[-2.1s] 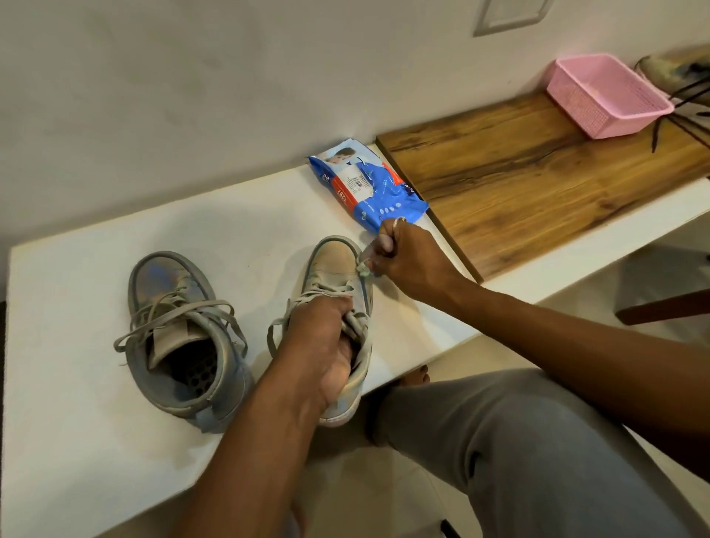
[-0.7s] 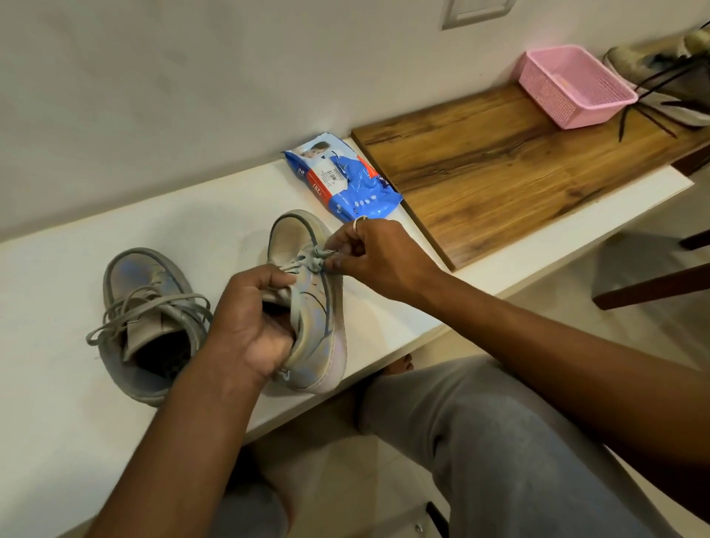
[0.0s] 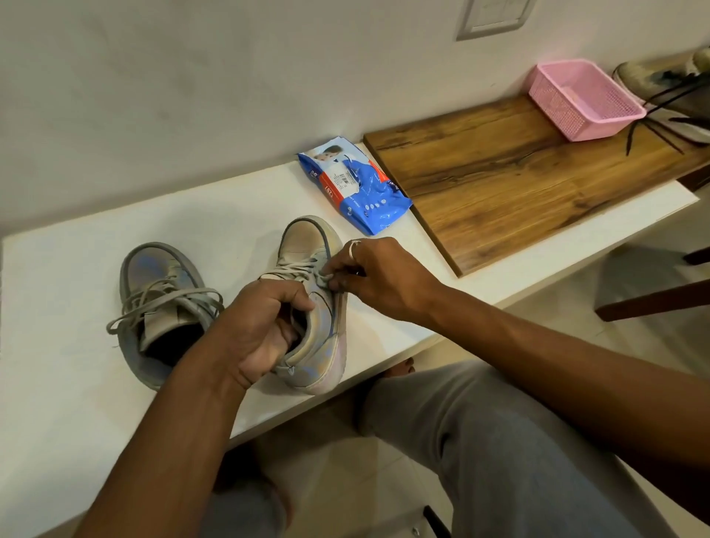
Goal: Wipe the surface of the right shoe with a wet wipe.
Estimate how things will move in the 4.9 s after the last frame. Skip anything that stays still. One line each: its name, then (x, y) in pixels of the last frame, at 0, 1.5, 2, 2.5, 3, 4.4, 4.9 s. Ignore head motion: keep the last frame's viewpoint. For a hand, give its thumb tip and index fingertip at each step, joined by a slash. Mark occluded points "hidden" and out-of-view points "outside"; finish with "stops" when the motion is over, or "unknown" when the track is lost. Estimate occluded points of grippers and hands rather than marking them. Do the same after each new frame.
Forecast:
beige and grey sneaker: (314, 304) (298, 305) (297, 308) (298, 309) (301, 306) stops
crumpled wet wipe: (324, 278) (311, 277) (285, 284) (281, 289) (292, 273) (300, 265) (292, 281)
left hand: (311, 304)/(307, 299) (286, 308)/(291, 298) (279, 310)/(296, 295) (274, 314)/(301, 284) (278, 313)/(294, 292) (281, 311)/(300, 285) (275, 310)/(302, 279)
right hand: (337, 277)/(323, 269) (314, 274)/(314, 274) (288, 278)/(286, 273) (285, 283)/(287, 282) (294, 271)/(296, 270) (300, 263)/(308, 264) (294, 277)/(298, 278)

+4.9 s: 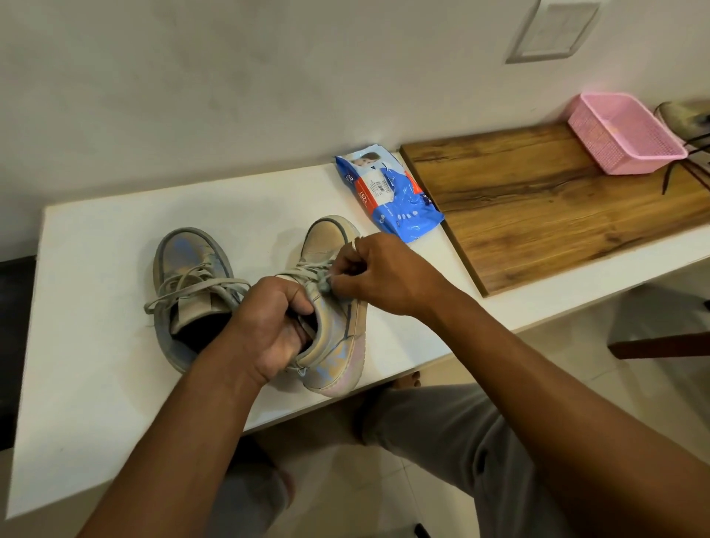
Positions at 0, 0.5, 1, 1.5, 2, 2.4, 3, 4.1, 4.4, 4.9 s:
crumpled wet wipe: (326, 283) (329, 278) (330, 273) (326, 280) (334, 270) (326, 285) (333, 289) (341, 303) (347, 312) (333, 295)
right hand: (329, 279)/(331, 280) (332, 276)/(338, 279) (330, 269)/(337, 272) (330, 277)/(334, 279) (332, 268)/(339, 270) (330, 283)/(337, 286) (336, 285)/(342, 286) (341, 301)/(346, 306) (346, 307)/(351, 314) (335, 293)/(336, 293)

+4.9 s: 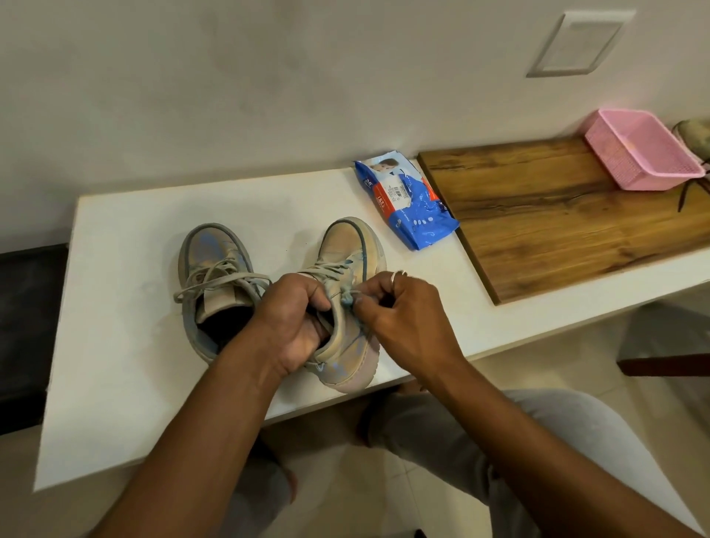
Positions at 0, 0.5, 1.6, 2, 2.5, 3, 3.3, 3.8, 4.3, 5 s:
crumpled wet wipe: (348, 296) (352, 253) (353, 260) (350, 257) (339, 272) (354, 257) (343, 264) (353, 255) (351, 256) (353, 267)
left hand: (325, 307)/(358, 280) (337, 309)/(350, 294) (345, 288)/(357, 280) (343, 288)/(357, 277) stops
right hand: (351, 295)/(351, 295) (357, 243)/(359, 246) (357, 257)/(363, 264) (357, 248)/(358, 257) (344, 272)/(338, 268) (373, 241)/(351, 242) (346, 260)/(346, 254) (358, 250)/(350, 239) (353, 249)/(354, 238) (354, 268)/(369, 252)

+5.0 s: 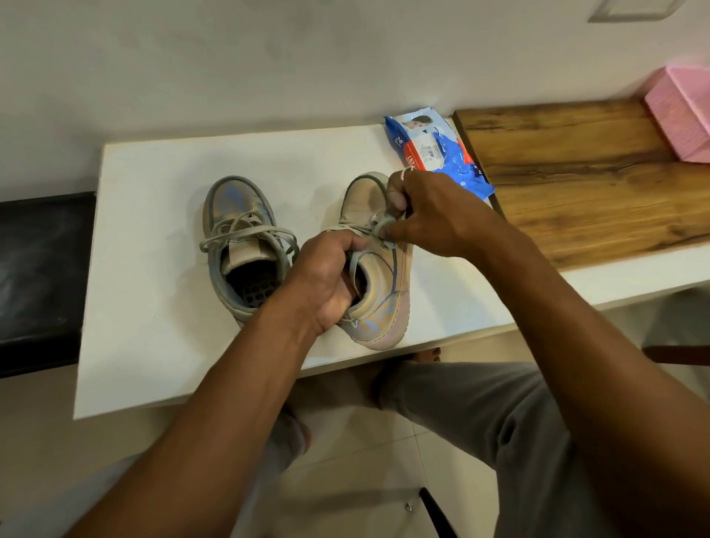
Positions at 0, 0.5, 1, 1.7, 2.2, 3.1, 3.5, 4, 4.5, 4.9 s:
crumpled wet wipe: (382, 227) (382, 228) (371, 230) (393, 228) (381, 238) (367, 280) (377, 274) (368, 302) (350, 246) (356, 264)
left hand: (365, 248)/(378, 237) (364, 249)/(377, 238) (359, 249)/(374, 237) (375, 236)/(380, 233) (369, 252)/(371, 239) (367, 250)/(374, 244) (370, 246)/(377, 236) (369, 244)/(376, 235) (330, 214)/(374, 229) (330, 212)/(374, 225)
right hand: (382, 229)/(400, 212) (385, 230)/(407, 215) (370, 237)/(402, 221) (397, 231)/(395, 220) (394, 236)/(377, 230) (376, 282)/(362, 271) (381, 274)/(369, 262) (374, 300)/(360, 288) (361, 244)/(354, 232) (368, 264)/(361, 251)

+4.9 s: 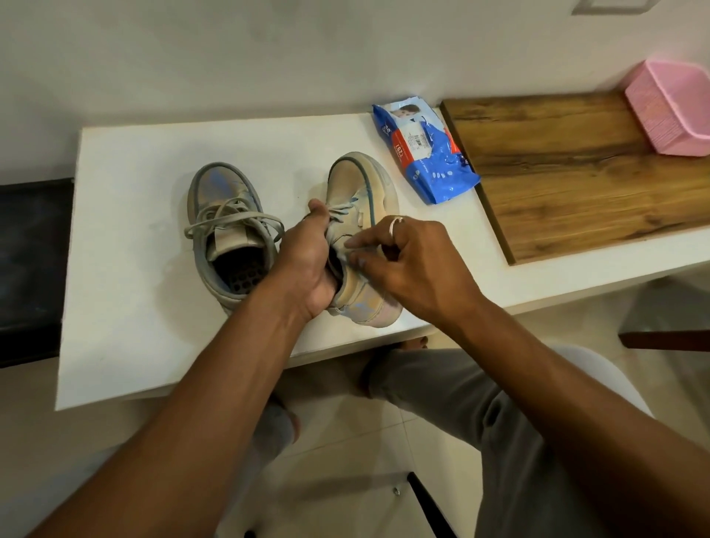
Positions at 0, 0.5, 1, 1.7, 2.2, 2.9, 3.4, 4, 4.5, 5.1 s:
crumpled wet wipe: (344, 251) (355, 271) (384, 251) (382, 277) (371, 285) (346, 286) (348, 288) (354, 264) (353, 279) (363, 229)
left hand: (317, 199)/(362, 213) (318, 201)/(362, 215) (343, 197)/(366, 214) (361, 223)/(369, 229) (358, 225)/(370, 231) (359, 220)/(368, 228) (356, 214)/(369, 219) (355, 212)/(369, 216) (355, 214)/(369, 219) (323, 193)/(368, 210)
right hand: (356, 250)/(348, 237) (362, 265)/(352, 253) (386, 249)/(382, 237) (381, 280)/(379, 268) (374, 285)/(365, 273) (355, 282)/(340, 267) (351, 289)/(343, 271) (361, 268)/(355, 251) (358, 278)/(350, 261) (368, 224)/(361, 212)

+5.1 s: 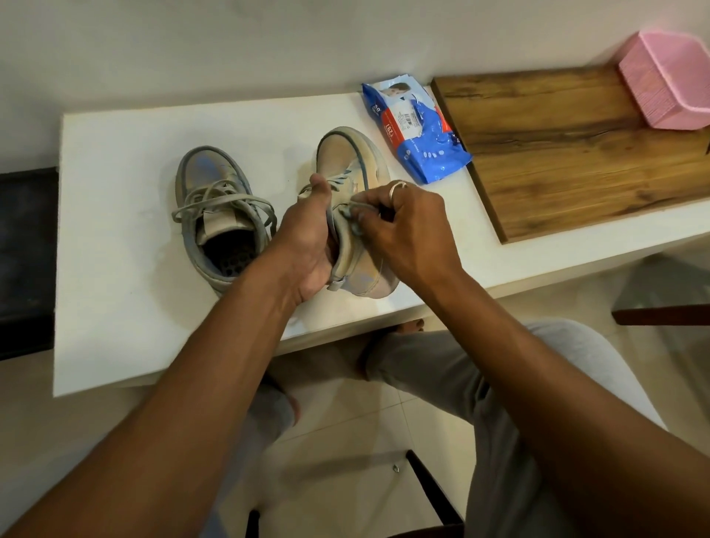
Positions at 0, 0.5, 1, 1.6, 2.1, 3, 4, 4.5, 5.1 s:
crumpled wet wipe: (354, 210) (333, 208) (333, 212) (347, 199) (358, 234) (364, 233) (371, 229) (344, 252) (342, 225)
left hand: (313, 176)/(359, 191) (312, 178)/(358, 191) (311, 178)/(358, 191) (316, 176)/(361, 190) (316, 175)/(360, 191) (345, 190)/(364, 198) (345, 190)/(361, 196) (341, 190)/(357, 198) (338, 190)/(358, 197)
right hand: (358, 204)/(352, 193) (339, 206)/(329, 193) (339, 209)/(335, 205) (357, 193)/(358, 204) (360, 228)/(359, 229) (368, 228)/(365, 224) (373, 227)/(366, 222) (353, 247)/(340, 237) (349, 228)/(340, 222)

